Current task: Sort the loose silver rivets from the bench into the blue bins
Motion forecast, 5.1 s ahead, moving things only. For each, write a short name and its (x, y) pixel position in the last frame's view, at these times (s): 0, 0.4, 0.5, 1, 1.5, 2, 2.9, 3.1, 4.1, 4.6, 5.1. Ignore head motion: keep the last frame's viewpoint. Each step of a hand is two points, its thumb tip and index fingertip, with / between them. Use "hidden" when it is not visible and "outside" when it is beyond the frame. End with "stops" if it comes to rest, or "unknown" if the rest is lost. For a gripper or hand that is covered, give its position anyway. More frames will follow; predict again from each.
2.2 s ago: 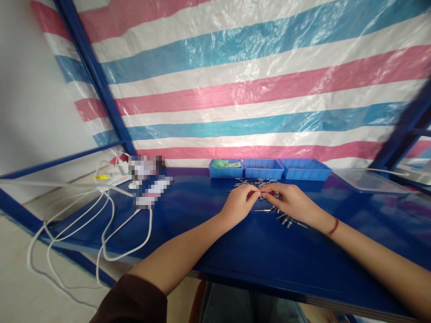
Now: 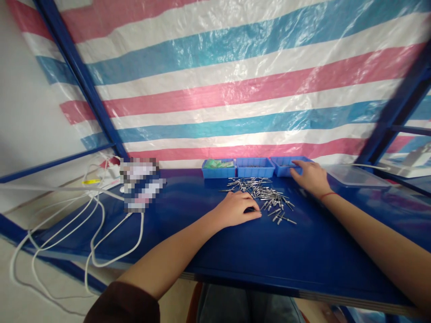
silver rivet: hidden (252, 191) (252, 187) (251, 186) (251, 185) (250, 183) (292, 162) hidden hidden hidden hidden
left hand: (262, 217)/(259, 213) (253, 193)/(253, 195) (250, 190)/(251, 192) (250, 186)/(249, 183) (250, 186)/(249, 187) (248, 184)/(248, 184) (255, 207)/(257, 205) (253, 202)/(252, 197) (251, 189)/(255, 188) (254, 192)/(251, 185) (257, 194)/(256, 190)
right hand: (291, 168)/(292, 162) (267, 180)/(263, 179) (257, 188)/(253, 187) (254, 189)/(253, 190) (250, 192)/(246, 194) (253, 187)/(252, 187) (292, 159)/(295, 163) (289, 162)/(289, 164) (255, 184)/(251, 196) (254, 186)/(250, 185) (255, 188)/(252, 185)

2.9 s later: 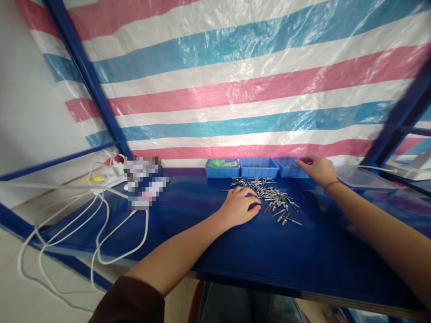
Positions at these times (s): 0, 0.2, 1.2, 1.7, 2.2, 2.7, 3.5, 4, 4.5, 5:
silver rivet: hidden hidden hidden hidden hidden hidden hidden (257, 198) (255, 187) (255, 184)
left hand: (260, 207)/(261, 205) (257, 202)/(257, 197) (257, 189)/(260, 188) (260, 192)/(257, 185) (263, 194)/(262, 190) (256, 189)/(252, 178) (258, 201)/(255, 203) (257, 198)/(255, 199) (259, 191)/(257, 186) (254, 184)/(254, 184)
right hand: (298, 160)/(300, 163) (295, 162)/(294, 165) (261, 184)/(257, 196) (260, 186)/(256, 185) (262, 188)/(258, 185) (264, 182)/(260, 183) (298, 160)/(299, 167) unknown

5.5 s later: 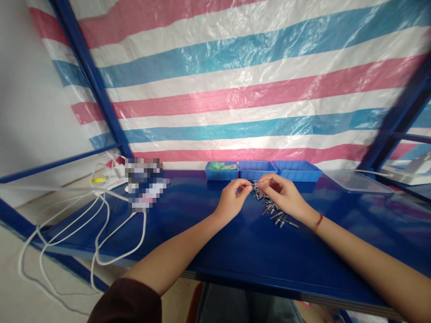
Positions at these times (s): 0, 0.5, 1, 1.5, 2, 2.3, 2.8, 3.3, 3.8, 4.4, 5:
silver rivet: (256, 183) (300, 166) hidden hidden hidden hidden hidden hidden hidden hidden hidden
silver rivet: hidden hidden (262, 207) (250, 191) (252, 187) (252, 186) (253, 184) (313, 158) hidden hidden hidden
left hand: (251, 188)/(251, 186) (271, 217)/(271, 205) (261, 208)/(264, 209) (250, 193)/(252, 186) (251, 188)/(252, 188) (251, 187)/(252, 186) (249, 186)/(251, 188) (260, 201)/(263, 201) (275, 224)/(274, 221) (251, 193)/(257, 192) (253, 190)/(254, 188)
right hand: (260, 184)/(260, 185) (300, 168)/(299, 167) (289, 170)/(287, 167) (251, 199)/(250, 204) (252, 193)/(248, 193) (251, 192)/(247, 192) (256, 186)/(255, 189) (311, 160)/(311, 161) (295, 170)/(296, 167) (260, 189)/(257, 190) (255, 187)/(254, 188)

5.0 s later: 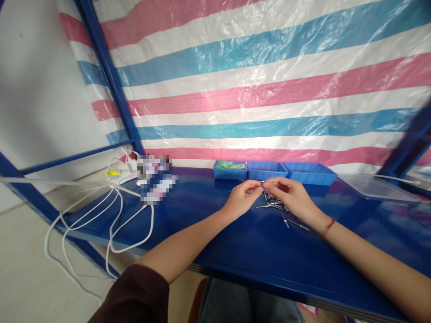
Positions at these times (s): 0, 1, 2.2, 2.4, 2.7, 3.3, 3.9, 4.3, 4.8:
silver rivet: (262, 185) (267, 177) hidden hidden hidden hidden hidden hidden hidden
silver rivet: hidden hidden (261, 190) (263, 187) (264, 187) (262, 186) (265, 184) (308, 158) hidden
pile of silver rivets: (275, 202) (275, 202) (275, 202) (275, 202) (275, 202) (275, 202) (275, 202) (275, 202) (271, 191)
left hand: (263, 189)/(264, 187) (265, 193)/(264, 177) (261, 192)/(261, 188) (264, 190)/(262, 186) (262, 188)/(263, 188) (260, 186)/(261, 186) (261, 187)/(263, 187) (275, 209)/(282, 205) (312, 249)/(327, 239)
right hand: (266, 186)/(264, 187) (276, 179)/(272, 181) (263, 197)/(260, 201) (265, 193)/(261, 195) (263, 193)/(258, 193) (261, 192)/(257, 191) (268, 188)/(267, 189) (309, 161)/(310, 162) (298, 172)/(299, 167)

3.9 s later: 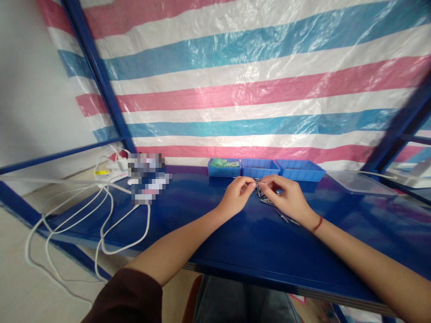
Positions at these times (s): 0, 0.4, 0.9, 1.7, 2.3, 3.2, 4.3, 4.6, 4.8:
silver rivet: (258, 182) (298, 156) hidden hidden hidden hidden hidden hidden hidden
pile of silver rivets: (269, 199) (269, 199) (263, 189) (253, 188) (260, 194) stops
left hand: (254, 185)/(255, 185) (267, 206)/(274, 201) (301, 242)/(314, 233) (266, 205)/(266, 208) (258, 182)/(263, 180) (261, 186)/(260, 183) (262, 185)/(262, 184) (259, 184)/(257, 183) (258, 184)/(255, 180)
right hand: (261, 185)/(259, 187) (299, 159)/(300, 160) (289, 169)/(289, 164) (266, 188)/(263, 192) (256, 192)/(253, 193) (260, 182)/(260, 185) stops

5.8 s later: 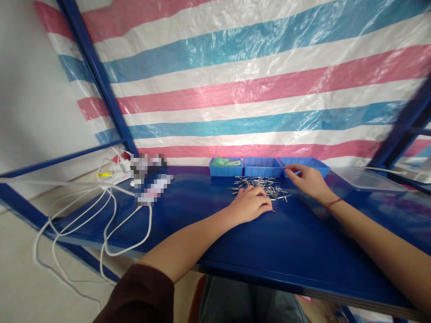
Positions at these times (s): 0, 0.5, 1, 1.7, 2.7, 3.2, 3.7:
left hand: (273, 208)/(271, 208) (262, 179)/(258, 182) (266, 183)/(265, 186) (262, 182)/(258, 181) (263, 198)/(261, 202) (262, 194)/(261, 196) (260, 185)/(259, 181)
right hand: (286, 171)/(283, 171) (263, 182)/(258, 180) (264, 180)/(263, 180) (266, 180)/(263, 182) (287, 169)/(286, 166) (271, 177)/(267, 178) (263, 185)/(257, 189)

